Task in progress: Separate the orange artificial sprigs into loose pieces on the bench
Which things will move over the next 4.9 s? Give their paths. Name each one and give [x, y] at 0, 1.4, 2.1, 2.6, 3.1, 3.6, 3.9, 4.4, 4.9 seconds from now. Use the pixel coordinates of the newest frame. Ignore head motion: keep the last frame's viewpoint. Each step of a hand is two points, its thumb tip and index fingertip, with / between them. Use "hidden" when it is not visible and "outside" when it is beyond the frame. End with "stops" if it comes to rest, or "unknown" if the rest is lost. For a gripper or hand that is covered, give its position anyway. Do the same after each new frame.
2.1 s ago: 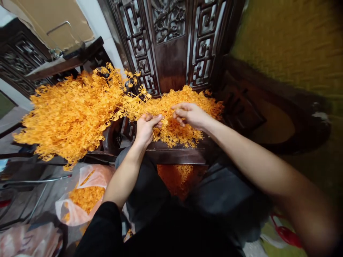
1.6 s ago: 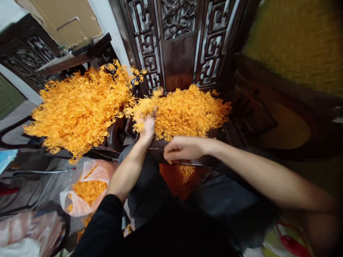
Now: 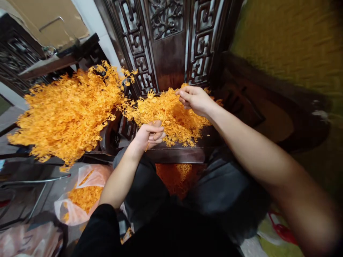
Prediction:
orange artificial sprig: [153, 113] [159, 119] [159, 120] [156, 121] [155, 125] [147, 114] [145, 113] [136, 113] [130, 112]
left hand: [164, 129]/[150, 131] [173, 136]/[160, 134] [172, 139]/[161, 136] [171, 139]/[164, 141] [177, 133]/[165, 145] [169, 120]/[161, 130] [169, 121]/[154, 128] [163, 114]/[153, 124] [160, 117]/[147, 123]
right hand: [177, 91]/[174, 94] [179, 95]/[179, 81] [180, 99]/[177, 89] [169, 125]/[167, 120] [185, 102]/[187, 103] [175, 113]/[170, 104] [174, 117]/[174, 105] [167, 120]/[171, 116] [175, 108]/[178, 103]

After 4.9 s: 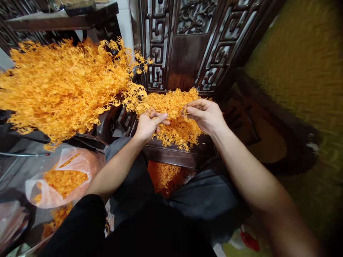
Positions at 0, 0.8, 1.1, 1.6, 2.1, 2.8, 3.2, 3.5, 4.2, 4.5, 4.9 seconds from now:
orange artificial sprig: [139, 102] [139, 104] [139, 103] [136, 102] [149, 106] [140, 100] [159, 110] [169, 116] [168, 119] [168, 120] [177, 126]
left hand: [170, 115]/[153, 118] [169, 114]/[152, 117] [170, 115]/[154, 118] [167, 117]/[149, 121] [178, 124]/[162, 125] [169, 115]/[155, 118] [179, 126]/[163, 132] [187, 133]/[171, 140] [190, 135]/[172, 140] [186, 134]/[172, 141] [195, 138]/[177, 140]
right hand: [188, 109]/[191, 106] [181, 115]/[183, 111] [180, 121]/[185, 117] [203, 96]/[205, 96] [172, 119]/[172, 118] [159, 163]/[160, 161] [171, 112]/[171, 118] [186, 105]/[187, 103] [195, 97]/[192, 92] [178, 121]/[176, 99] [195, 94]/[198, 95]

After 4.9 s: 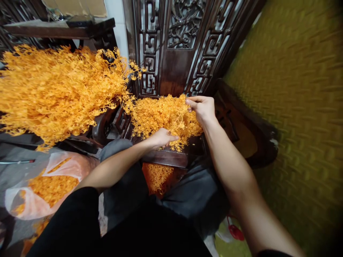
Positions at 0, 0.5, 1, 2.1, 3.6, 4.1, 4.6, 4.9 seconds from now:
orange artificial sprig: [169, 127] [162, 119] [148, 116] [151, 120] [167, 131] [153, 121] stops
left hand: [184, 137]/[168, 140] [176, 133]/[162, 137] [169, 122]/[160, 134] [166, 126]/[161, 126] [176, 137]/[155, 150] [166, 122]/[161, 136] [168, 124]/[162, 126] [166, 124]/[160, 128]
right hand: [184, 99]/[186, 100] [200, 98]/[203, 95] [180, 111]/[180, 101] [166, 124]/[164, 120] [178, 107]/[178, 110] [173, 117]/[181, 111] [167, 123]/[170, 123] [166, 125]/[168, 127]

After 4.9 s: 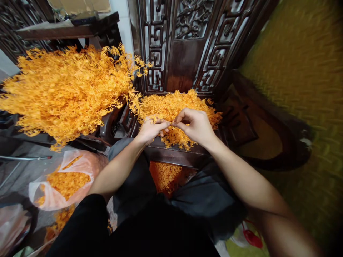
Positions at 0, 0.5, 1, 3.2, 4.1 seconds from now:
orange artificial sprig: [160, 121] [164, 127] [169, 142] [127, 124] [119, 126]
left hand: [174, 123]/[168, 127] [175, 130]/[170, 131] [167, 158]/[172, 149] [157, 108]/[165, 112] [156, 106]/[156, 111]
right hand: [174, 123]/[177, 125] [165, 126]/[166, 122] [173, 123]/[176, 128] [192, 102]/[189, 106] [154, 149]/[164, 157]

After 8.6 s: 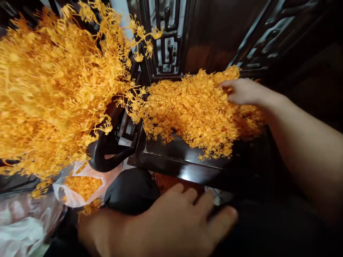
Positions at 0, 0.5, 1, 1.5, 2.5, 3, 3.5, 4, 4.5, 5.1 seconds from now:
orange artificial sprig: hidden hidden hidden hidden hidden hidden hidden [251, 244] [217, 174] [204, 182]

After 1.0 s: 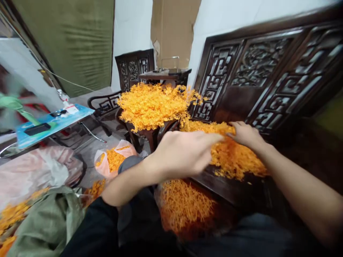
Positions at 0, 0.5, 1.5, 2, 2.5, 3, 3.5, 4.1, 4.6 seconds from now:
orange artificial sprig: hidden hidden hidden hidden [274, 102] [241, 171] [229, 155] [221, 154] [201, 163]
left hand: [199, 135]/[210, 128] [171, 104]/[158, 89] [172, 105]/[161, 101] [180, 108]/[170, 92] [224, 120]/[215, 100] [219, 149]/[215, 152] [223, 164]/[218, 153] [222, 157]/[219, 162] [211, 146]/[202, 149]
right hand: [224, 129]/[226, 126] [162, 98]/[165, 94] unknown

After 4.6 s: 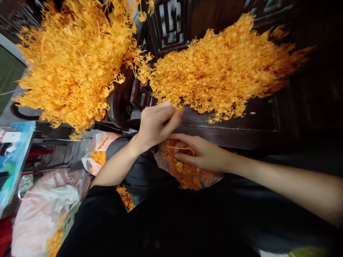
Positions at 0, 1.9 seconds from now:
orange artificial sprig: [181, 148] [216, 156]
left hand: [186, 115]/[176, 123] [217, 161]/[204, 124]
right hand: [173, 153]/[165, 142] [196, 153]/[206, 154]

